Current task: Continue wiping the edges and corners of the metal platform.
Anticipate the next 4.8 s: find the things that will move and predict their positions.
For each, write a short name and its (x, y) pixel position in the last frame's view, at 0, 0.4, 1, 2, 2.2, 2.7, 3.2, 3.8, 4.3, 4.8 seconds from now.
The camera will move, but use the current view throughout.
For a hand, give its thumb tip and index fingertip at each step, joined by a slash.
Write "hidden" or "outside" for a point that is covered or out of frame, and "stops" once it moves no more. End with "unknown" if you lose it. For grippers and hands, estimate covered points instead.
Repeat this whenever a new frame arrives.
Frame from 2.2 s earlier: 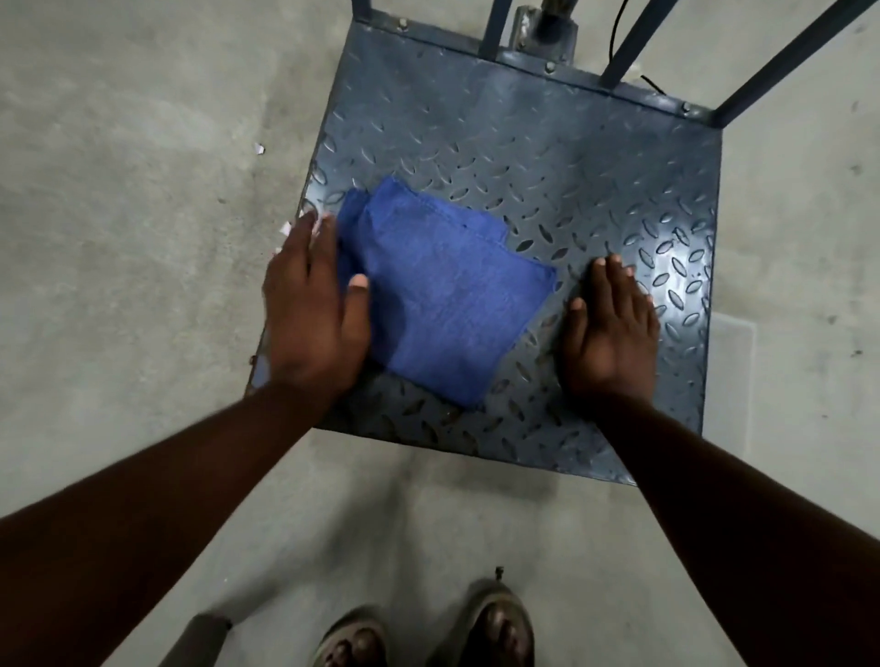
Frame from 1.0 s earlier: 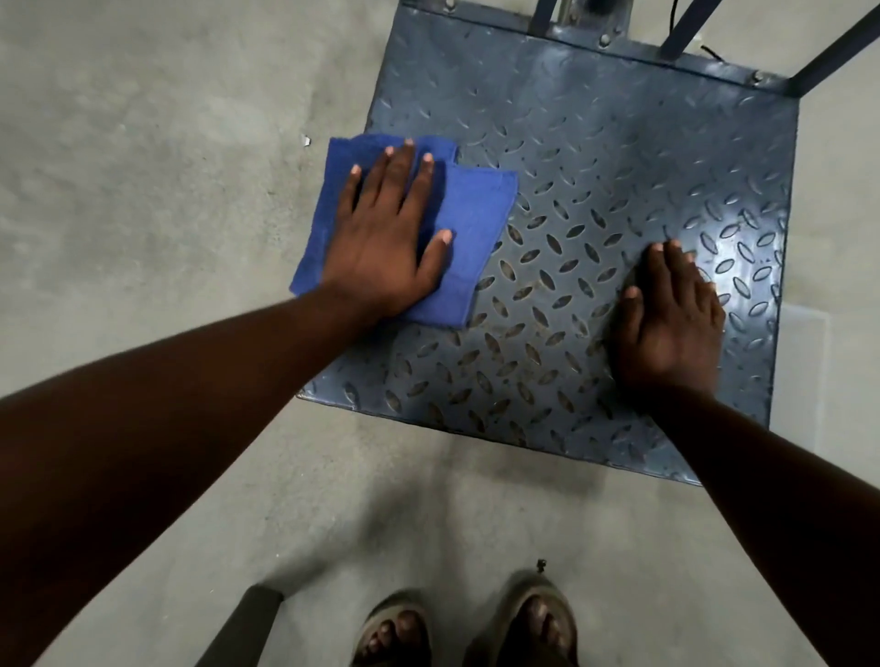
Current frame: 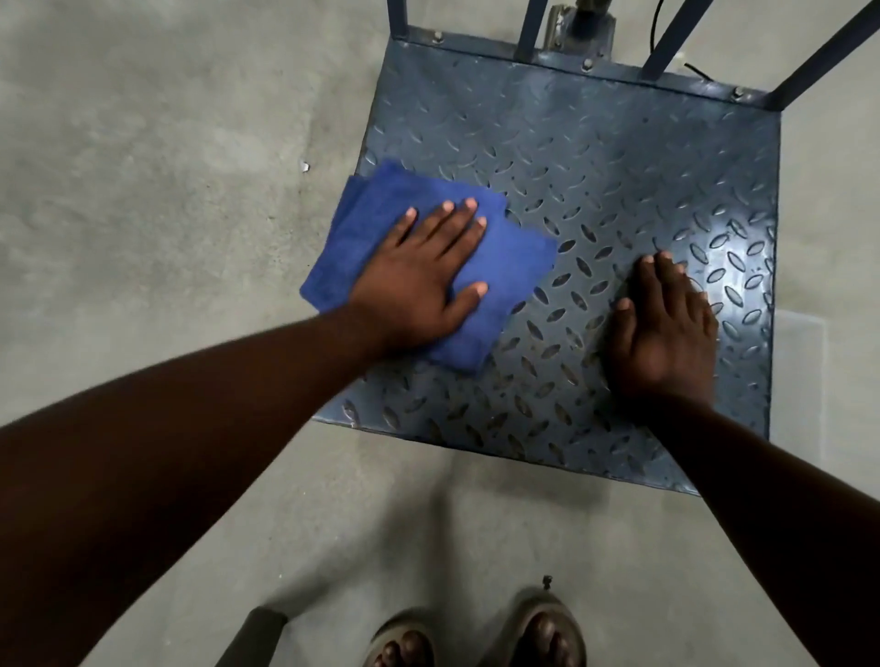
blue cleaning cloth: (424, 264) (395, 292) (379, 252) (369, 248) (386, 301) (386, 232) (476, 296) (476, 299) (490, 326) (459, 307)
left hand: (480, 285)/(476, 219) (452, 302)/(428, 235) (391, 234)/(345, 219) (371, 212)/(353, 248) (403, 300)/(359, 246) (445, 246)/(415, 180) (499, 267)/(488, 208) (468, 229)/(451, 225) (480, 270)/(498, 232) (406, 309)/(351, 250)

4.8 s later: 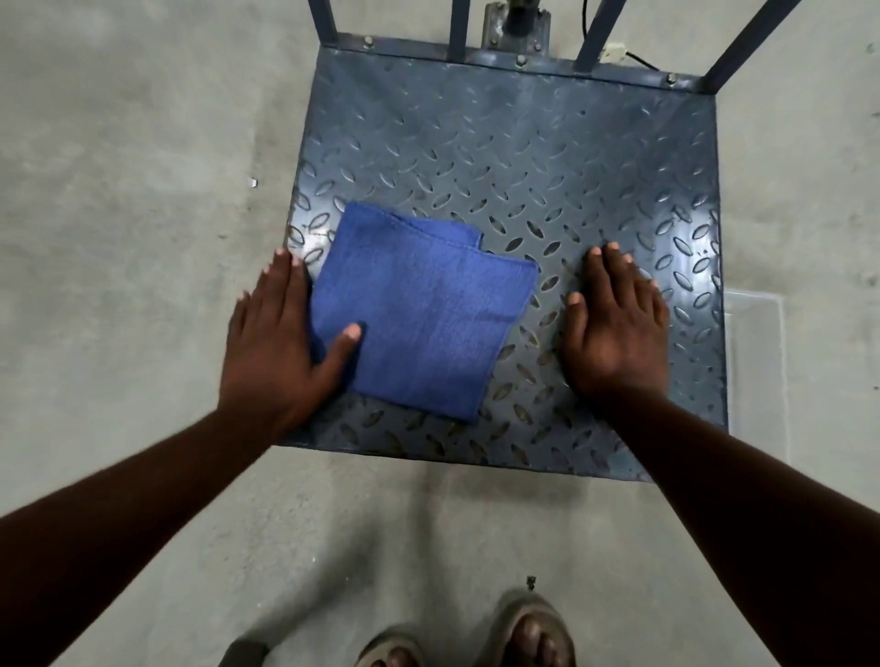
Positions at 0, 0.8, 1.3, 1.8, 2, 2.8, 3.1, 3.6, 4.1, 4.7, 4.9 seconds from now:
blue cleaning cloth: (419, 309) (419, 309) (543, 231) (445, 322) (397, 381) (408, 335) (577, 336) (695, 394) (420, 252) (368, 186) (394, 133)
left hand: (352, 321)/(293, 265) (341, 343)/(291, 292) (300, 334)/(286, 288) (272, 316)/(284, 327) (265, 311)/(296, 346) (269, 307)/(293, 344) (273, 309)/(282, 344) (329, 333)/(284, 275) (330, 334)/(280, 275) (326, 330)/(277, 282) (320, 326)/(262, 280)
right hand: (581, 296)/(604, 249) (470, 308)/(478, 244) (442, 224)/(460, 194) (402, 260)/(401, 259) (312, 392)/(318, 379) (337, 356)/(343, 295) (512, 314)/(563, 276) (663, 358)/(722, 346) (350, 305)/(339, 256) (302, 231)/(279, 189) (317, 155)/(307, 118)

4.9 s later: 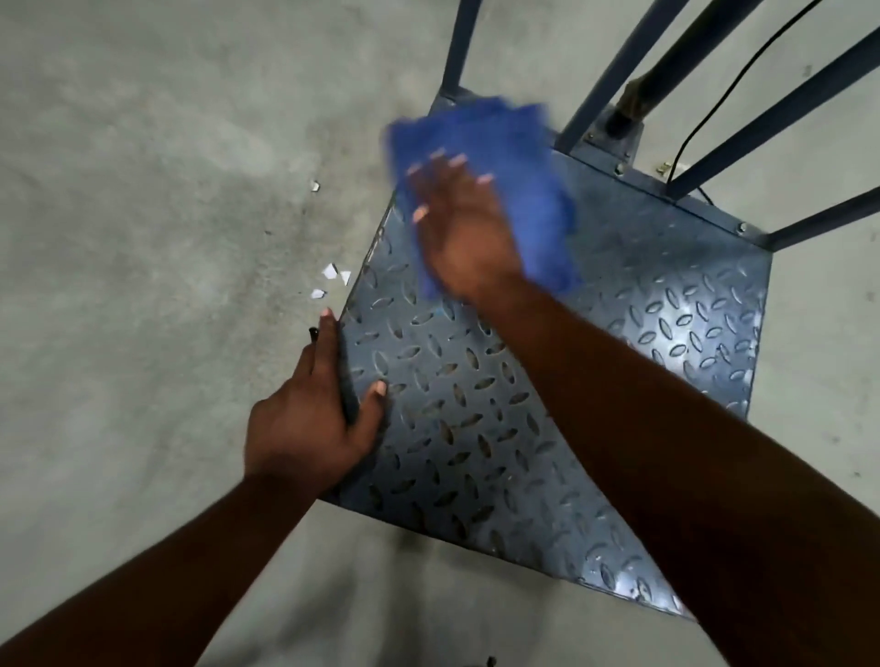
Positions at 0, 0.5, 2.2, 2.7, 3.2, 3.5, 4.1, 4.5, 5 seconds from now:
blue cleaning cloth: (481, 193) (426, 202) hidden (711, 579) (712, 320) (534, 438) (483, 424) (543, 382) (598, 393)
left hand: (381, 382)/(327, 313) (368, 373)/(332, 338) unknown
right hand: (421, 207)/(418, 165) (354, 235)/(353, 211) unknown

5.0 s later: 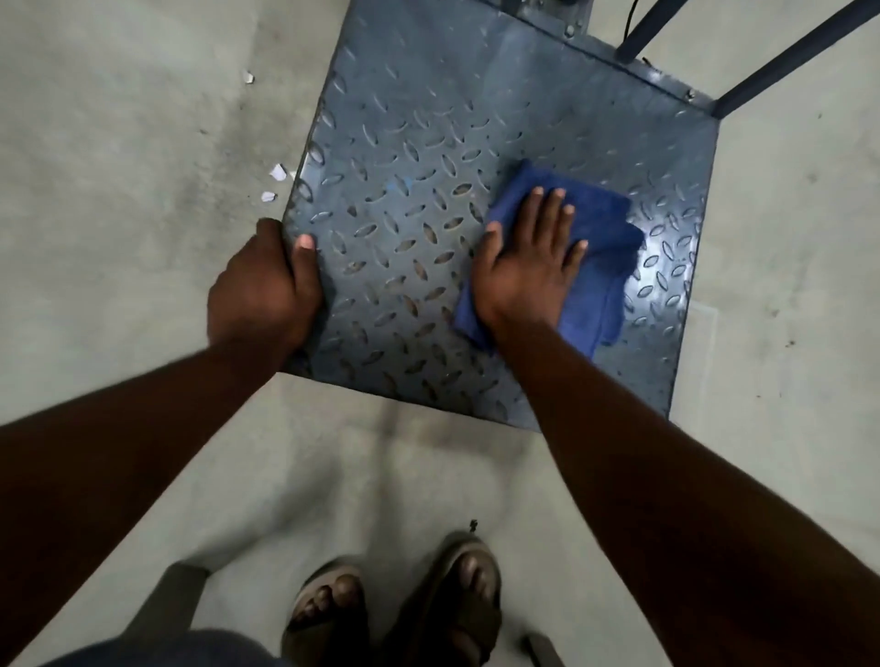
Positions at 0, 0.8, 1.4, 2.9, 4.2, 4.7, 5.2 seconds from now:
blue cleaning cloth: (553, 259) (582, 330) (478, 331) (575, 367) hidden hidden (699, 247)
left hand: (304, 231)/(281, 247) (274, 222)/(283, 273) (278, 211)/(289, 272) (281, 216)/(274, 272) unknown
right hand: (497, 229)/(542, 197) (531, 294)/(580, 268) (404, 345)/(426, 282) (551, 429)/(533, 369) unknown

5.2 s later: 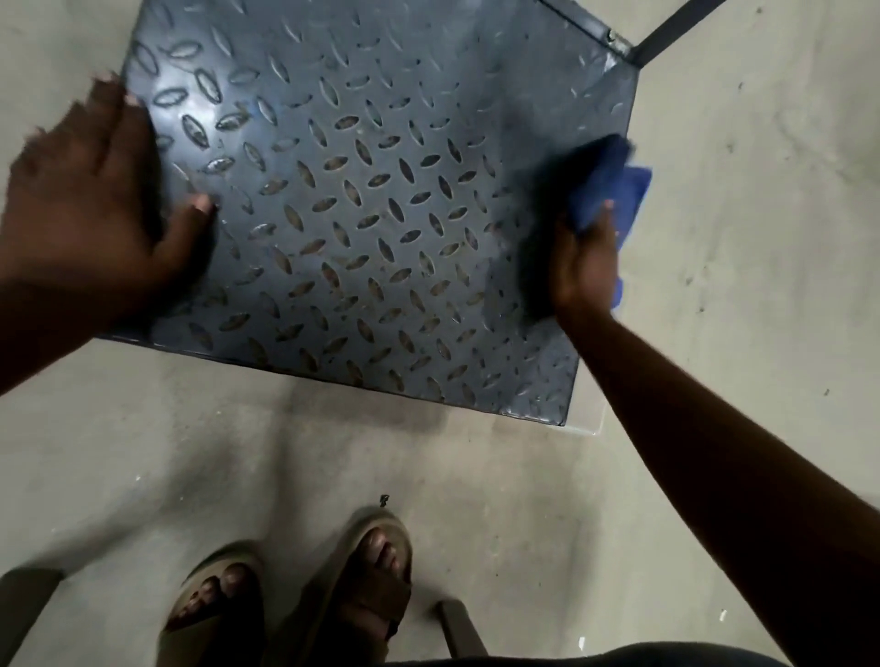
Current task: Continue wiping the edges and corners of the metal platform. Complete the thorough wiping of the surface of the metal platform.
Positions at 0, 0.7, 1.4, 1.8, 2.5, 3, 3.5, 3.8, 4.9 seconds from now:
blue cleaning cloth: (608, 204) (323, 198) (220, 23) outside outside outside (343, 95) (329, 135) (189, 262)
left hand: (200, 200)/(141, 86) (177, 183)/(138, 96) (204, 211)/(154, 122) (204, 211)/(152, 113) (199, 207)/(156, 116) (197, 204)/(149, 110) (207, 207)/(146, 99) (185, 188)/(140, 94) (142, 164)/(126, 174)
right hand: (568, 216)/(578, 206) (304, 246)/(280, 199) (180, 80)/(167, 15) outside (111, 16)/(153, 48) outside (299, 36)/(323, 13) (288, 95)/(301, 80) (73, 326)/(101, 341)

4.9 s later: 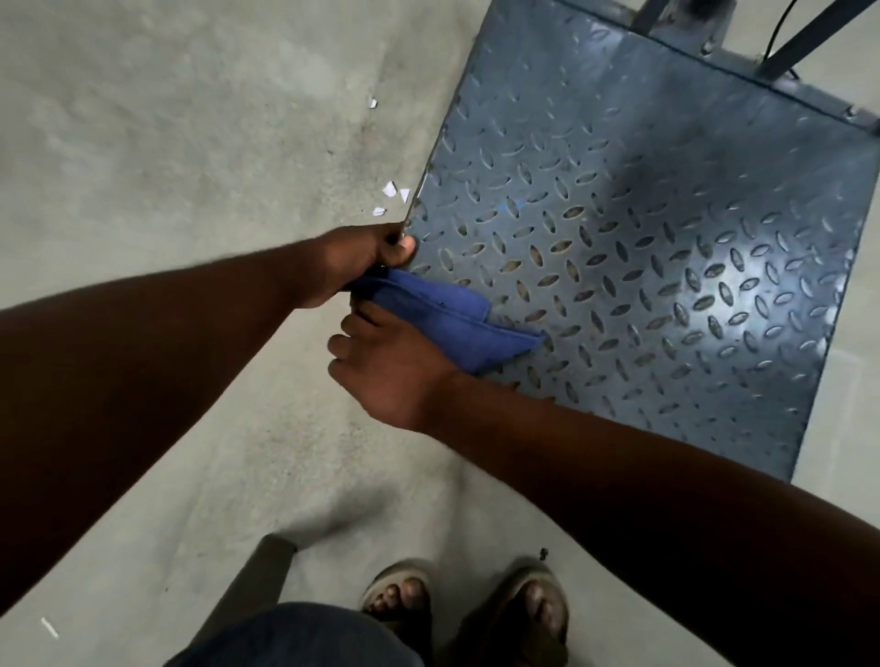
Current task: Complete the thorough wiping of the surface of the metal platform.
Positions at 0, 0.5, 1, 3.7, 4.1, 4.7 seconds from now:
blue cleaning cloth: (437, 323) (446, 341) (589, 290) hidden (838, 233) (836, 232)
left hand: (417, 249)/(409, 258) (411, 242)/(421, 229) (411, 239)/(414, 225) unknown
right hand: (364, 367)/(370, 377) (400, 388)/(368, 370) (535, 289)/(554, 236) unknown

